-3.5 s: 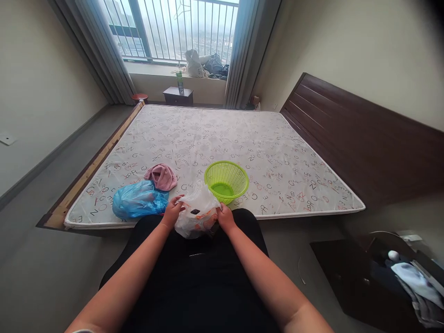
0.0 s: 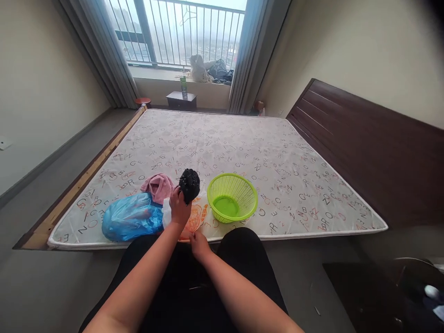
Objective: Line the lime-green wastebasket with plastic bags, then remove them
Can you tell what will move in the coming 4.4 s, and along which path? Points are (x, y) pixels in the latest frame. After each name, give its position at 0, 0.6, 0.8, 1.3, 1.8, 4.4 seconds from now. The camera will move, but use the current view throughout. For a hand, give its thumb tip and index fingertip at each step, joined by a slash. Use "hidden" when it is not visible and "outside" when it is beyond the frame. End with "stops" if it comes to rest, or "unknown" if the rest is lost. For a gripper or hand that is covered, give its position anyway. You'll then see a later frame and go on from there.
white plastic bag with orange print: hidden (183, 223) (183, 224) (195, 223) stops
blue drawstring plastic bag: (132, 218) (132, 218) (127, 220) (108, 232) outside (146, 222)
crumpled black plastic bag: (189, 185) (188, 196) stops
left hand: (190, 201)/(185, 191) (168, 201)/(164, 193) (136, 221)/(131, 214) (109, 210)/(116, 203) (176, 271)/(186, 236) (140, 176)/(134, 168)

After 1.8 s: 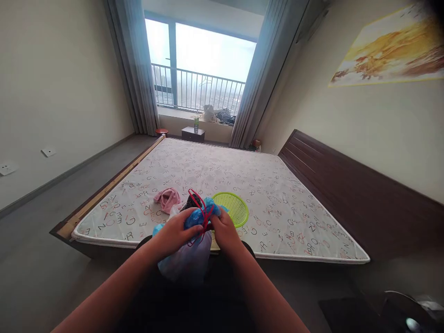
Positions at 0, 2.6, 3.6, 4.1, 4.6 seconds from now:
white plastic bag with orange print: (175, 212) (175, 212) (175, 212) (175, 212) (205, 216)
blue drawstring plastic bag: (187, 243) (162, 218) (164, 217) (163, 204) (158, 214)
red, orange and white bag bundle: hidden (163, 168) (181, 200) stops
left hand: (199, 220)/(202, 212) (167, 182)/(165, 177) (157, 219)/(145, 214) (159, 204)/(156, 201) (170, 236)/(171, 235)
right hand: (208, 210)/(203, 214) (180, 247)/(178, 243) (185, 244)/(181, 238) (189, 247)/(183, 239) (207, 245)/(201, 243)

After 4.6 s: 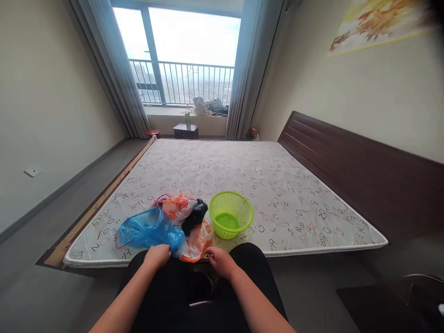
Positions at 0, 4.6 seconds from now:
blue drawstring plastic bag: (150, 230) (196, 262)
left hand: (170, 250)/(171, 247) (206, 254)/(203, 259)
right hand: (210, 256)/(204, 255) (205, 267)/(202, 260)

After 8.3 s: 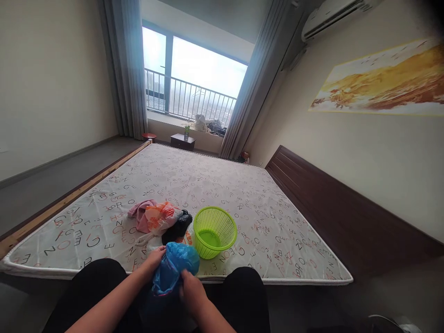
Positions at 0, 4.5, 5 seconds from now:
blue drawstring plastic bag: (171, 273) (178, 295) (180, 292)

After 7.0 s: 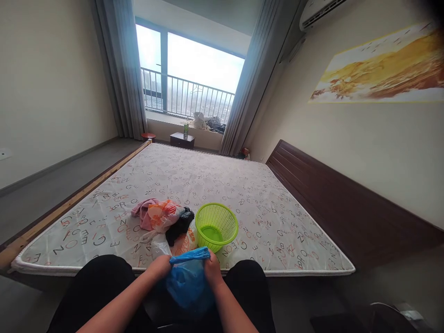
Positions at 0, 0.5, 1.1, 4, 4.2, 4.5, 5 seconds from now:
blue drawstring plastic bag: (188, 279) (185, 270) (181, 253) (228, 220) (226, 219) (221, 227) (216, 227)
right hand: (204, 251)/(199, 256) (205, 248)/(200, 255) (210, 248)/(206, 253) (248, 220)/(246, 222) (246, 221)/(245, 220) (240, 228)/(238, 227) (239, 222)/(240, 213)

